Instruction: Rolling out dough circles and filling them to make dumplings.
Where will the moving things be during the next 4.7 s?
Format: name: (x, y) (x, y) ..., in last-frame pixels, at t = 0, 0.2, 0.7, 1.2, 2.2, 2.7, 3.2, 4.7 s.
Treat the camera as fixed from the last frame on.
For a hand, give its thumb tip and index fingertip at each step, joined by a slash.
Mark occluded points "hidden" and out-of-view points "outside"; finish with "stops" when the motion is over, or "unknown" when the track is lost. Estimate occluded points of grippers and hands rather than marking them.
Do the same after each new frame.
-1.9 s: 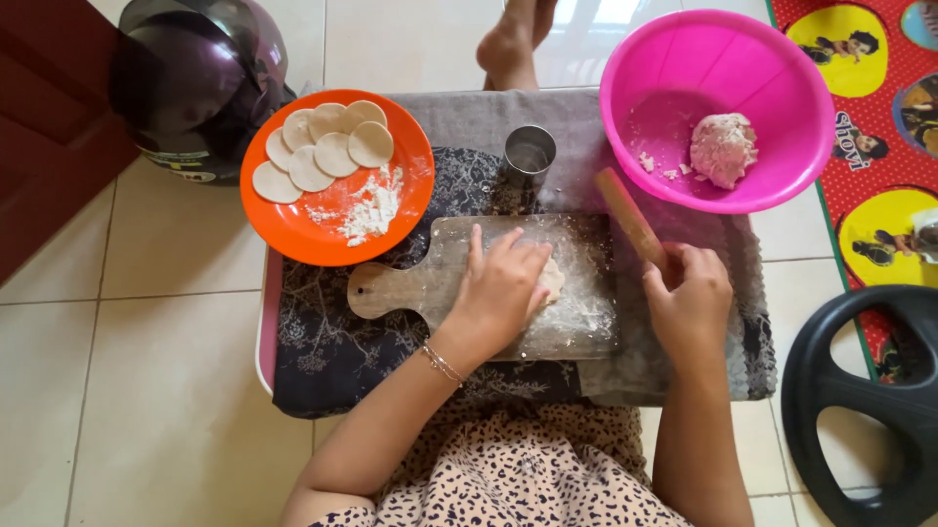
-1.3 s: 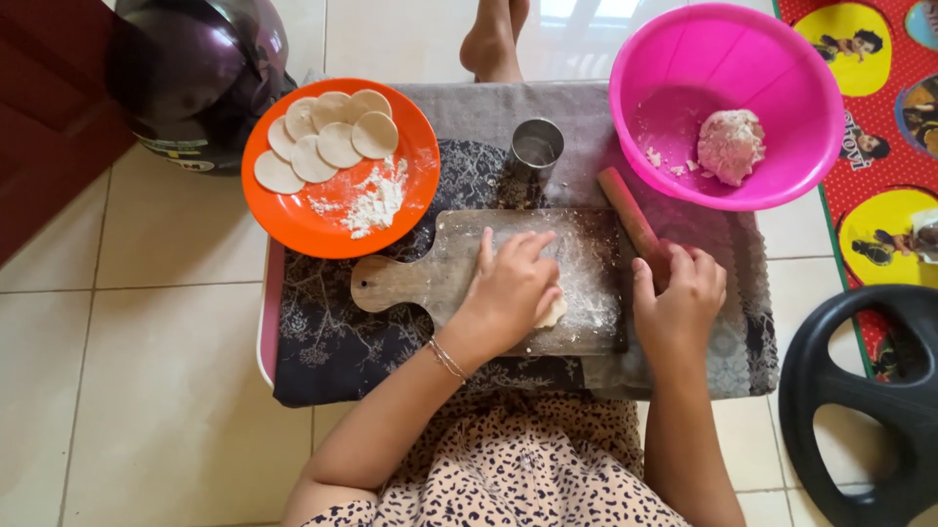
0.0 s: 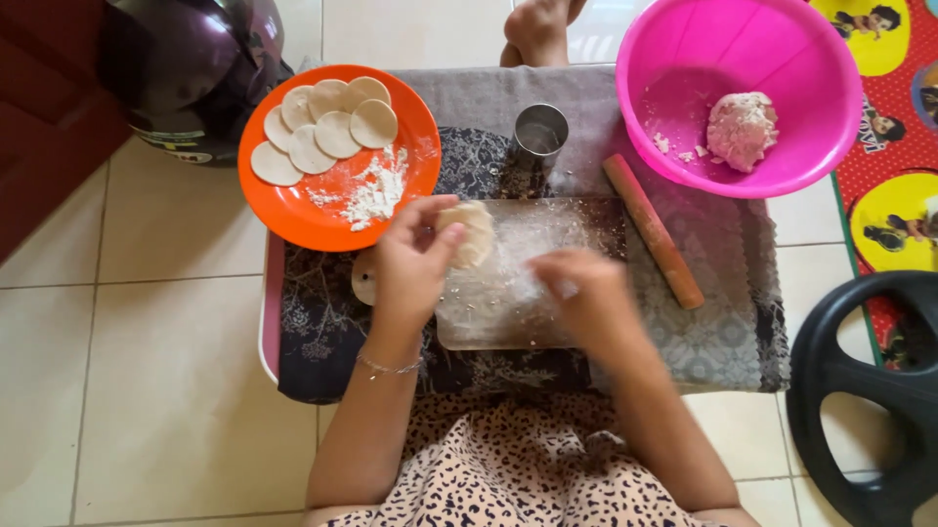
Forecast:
wooden rolling pin: (654, 231) (654, 231) (657, 226) (530, 269) (547, 282) (546, 280) (550, 294) (553, 295)
flattened piece of dough: (466, 234) (545, 270) stops
left hand: (468, 228)/(457, 196) (552, 264)/(546, 226) (571, 350)/(556, 271) (525, 280)/(508, 208) (512, 286)/(495, 228) (510, 273)/(494, 217) (517, 306)/(500, 247) (520, 305)/(514, 277)
right hand: (534, 276)/(524, 268) (608, 248)/(611, 244) (652, 250)/(679, 240) (566, 292)/(560, 257) (592, 277)/(603, 228) (591, 270)/(603, 220) (594, 298)/(609, 247) (559, 281)/(565, 253)

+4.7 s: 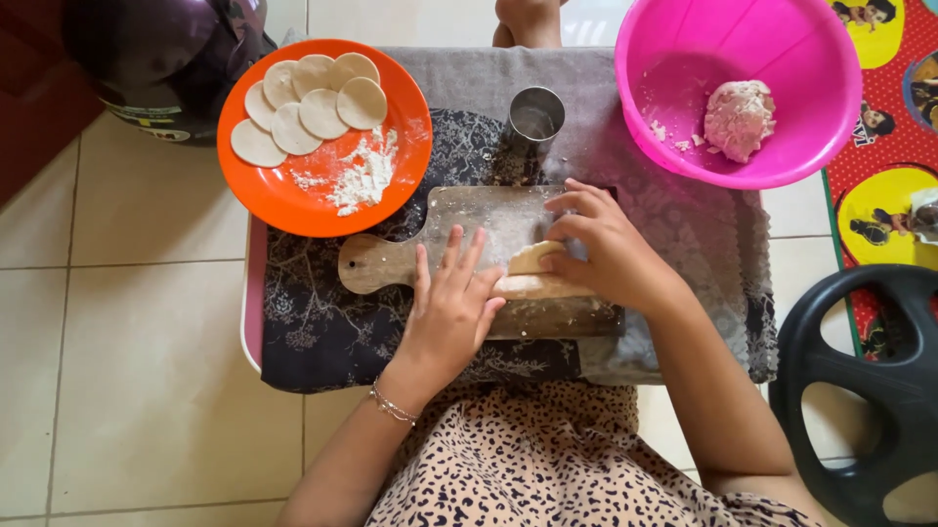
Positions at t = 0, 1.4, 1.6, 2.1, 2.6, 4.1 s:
wooden rolling pin: (539, 287) (538, 260) (538, 254) (538, 249) (539, 248) (548, 236)
left hand: (505, 297)/(499, 269) (509, 217)/(478, 176) (509, 203)/(479, 155) (508, 193)/(478, 141) (511, 194)/(480, 143) (516, 249)/(516, 223)
right hand: (544, 273)/(551, 245) (580, 225)/(585, 188) (579, 215)/(589, 176) (575, 210)/(583, 170) (574, 206)/(584, 167) (552, 269)/(541, 263)

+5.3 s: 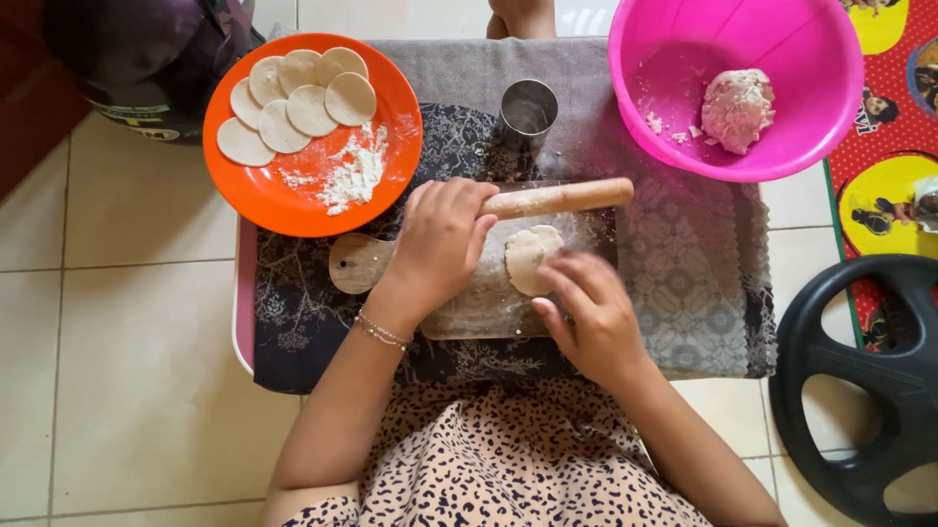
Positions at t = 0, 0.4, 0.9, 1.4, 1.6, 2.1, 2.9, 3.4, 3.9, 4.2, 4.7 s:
wooden rolling pin: (541, 201) (519, 194) (519, 192) (513, 191) (511, 196) (512, 195) (506, 199) (535, 256) (532, 245) (529, 252) (531, 256)
left hand: (495, 216)/(494, 188) (474, 217)/(472, 188) (474, 216)/(470, 187) (469, 218)/(465, 186) (465, 221)/(463, 192) (469, 221)/(462, 189) (462, 224)/(456, 194) (507, 269)/(507, 241) (502, 230)/(479, 170) (503, 248)/(479, 189) (504, 253)/(483, 193)
right hand: (536, 296)/(541, 266) (526, 302)/(544, 248) (510, 321)/(540, 246) (494, 322)/(516, 249) (538, 300)/(527, 242) (499, 328)/(513, 256) (533, 282)/(536, 227) (564, 221)/(575, 175) (563, 203)/(575, 152) (563, 219)/(576, 167) (566, 228)/(581, 173)

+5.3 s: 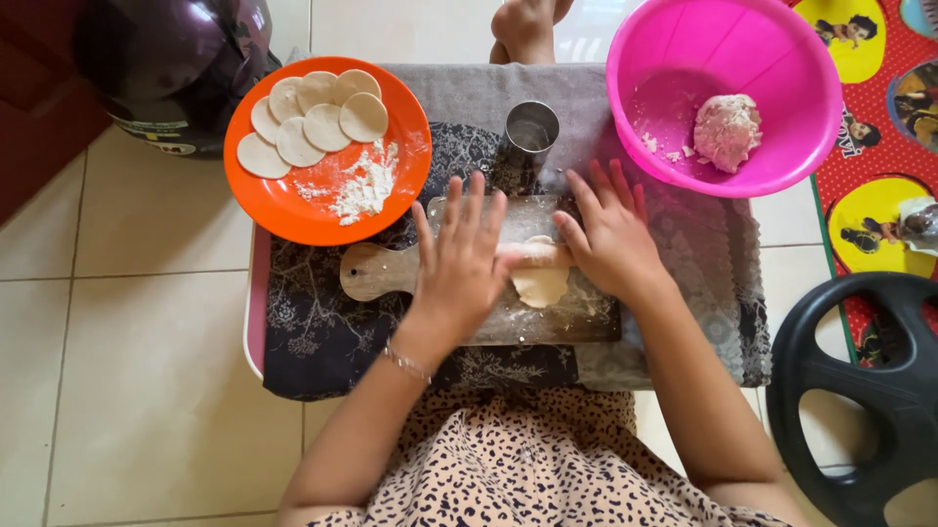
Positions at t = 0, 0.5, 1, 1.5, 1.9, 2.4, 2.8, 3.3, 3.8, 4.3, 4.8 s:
wooden rolling pin: (535, 255) (534, 251) (544, 228) (535, 261) (532, 257) (530, 275) (526, 254) (527, 278) (528, 259) (532, 260) (537, 274)
left hand: (514, 248)/(494, 189) (562, 326)/(557, 283) (568, 327)/(549, 271) (581, 352)/(550, 294) (506, 272)/(486, 217) (502, 227)/(471, 169) (480, 168)/(450, 125) (490, 229)/(464, 180) (489, 190)/(461, 143) (493, 187)/(465, 141) (536, 338)/(535, 315)
right hand: (555, 218)/(571, 173) (561, 278)/(568, 252) (569, 242)/(566, 218) (571, 273)/(560, 245) (566, 213)/(570, 192) (575, 251)/(575, 200) (567, 207)/(576, 162) (570, 257)/(577, 208) (561, 225)/(575, 177) (565, 217)/(578, 175) (564, 297)/(568, 259)

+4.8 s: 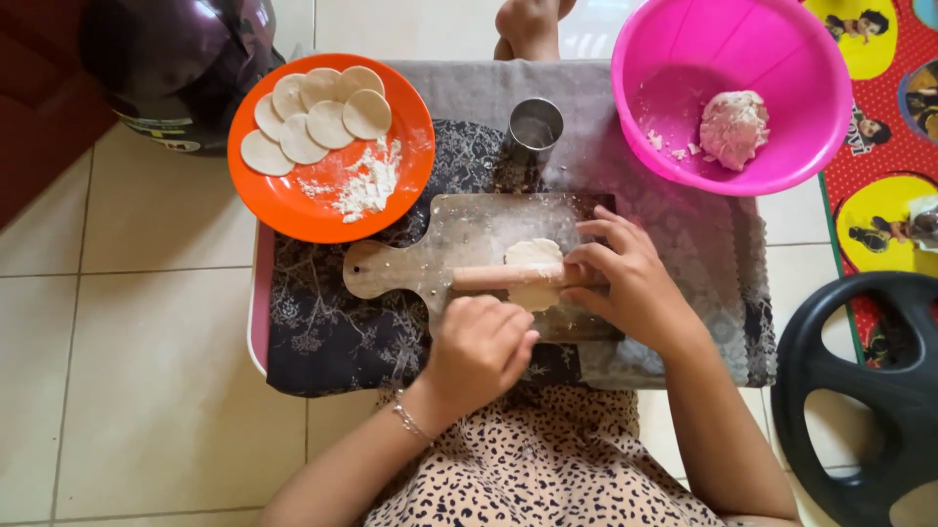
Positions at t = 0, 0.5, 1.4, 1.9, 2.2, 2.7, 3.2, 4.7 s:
wooden rolling pin: (538, 275) (535, 254) (537, 263) (539, 270) (539, 252) (545, 276) (539, 250) (542, 247)
left hand: (536, 339)/(535, 315) (558, 330)/(547, 298) (519, 323)/(493, 261) (510, 315)/(491, 259) (512, 286)/(488, 229) (507, 336)/(488, 277) (509, 280)/(483, 225) (530, 271)/(500, 242)
right hand: (564, 298)/(569, 260) (568, 258)/(562, 232) (578, 283)/(576, 235) (568, 305)/(582, 252) (553, 284)/(584, 222) (554, 339)/(586, 269) (554, 280)/(582, 218) (592, 278)/(576, 239)

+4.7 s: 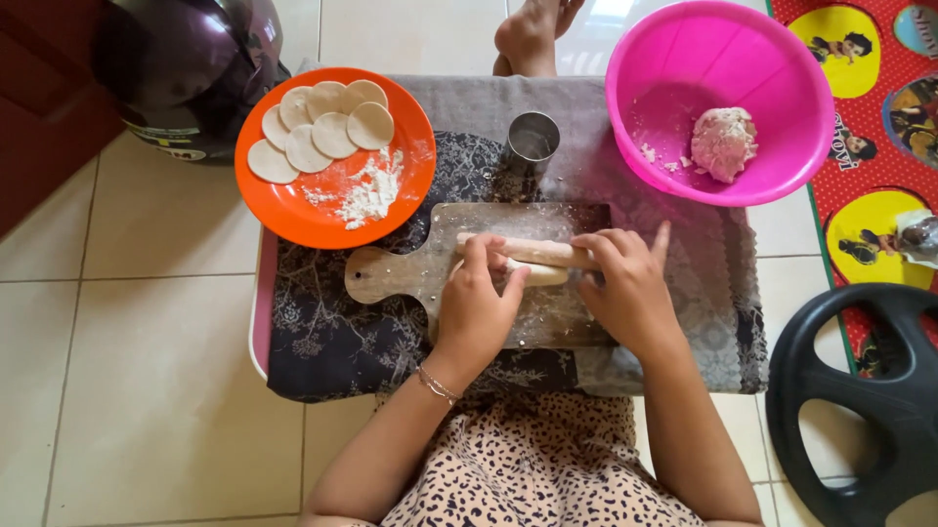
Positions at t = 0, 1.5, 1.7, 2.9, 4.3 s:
wooden rolling pin: (541, 252) (519, 282) (517, 280) (526, 284) (528, 308)
left hand: (529, 273)/(500, 245) (467, 246)/(461, 224) (490, 244)/(475, 206) (494, 262)/(472, 207) (500, 318)/(486, 261)
right hand: (589, 281)/(573, 244) (581, 310)/(568, 275) (583, 307)/(568, 271) (572, 260)/(584, 216) (571, 307)/(586, 257)

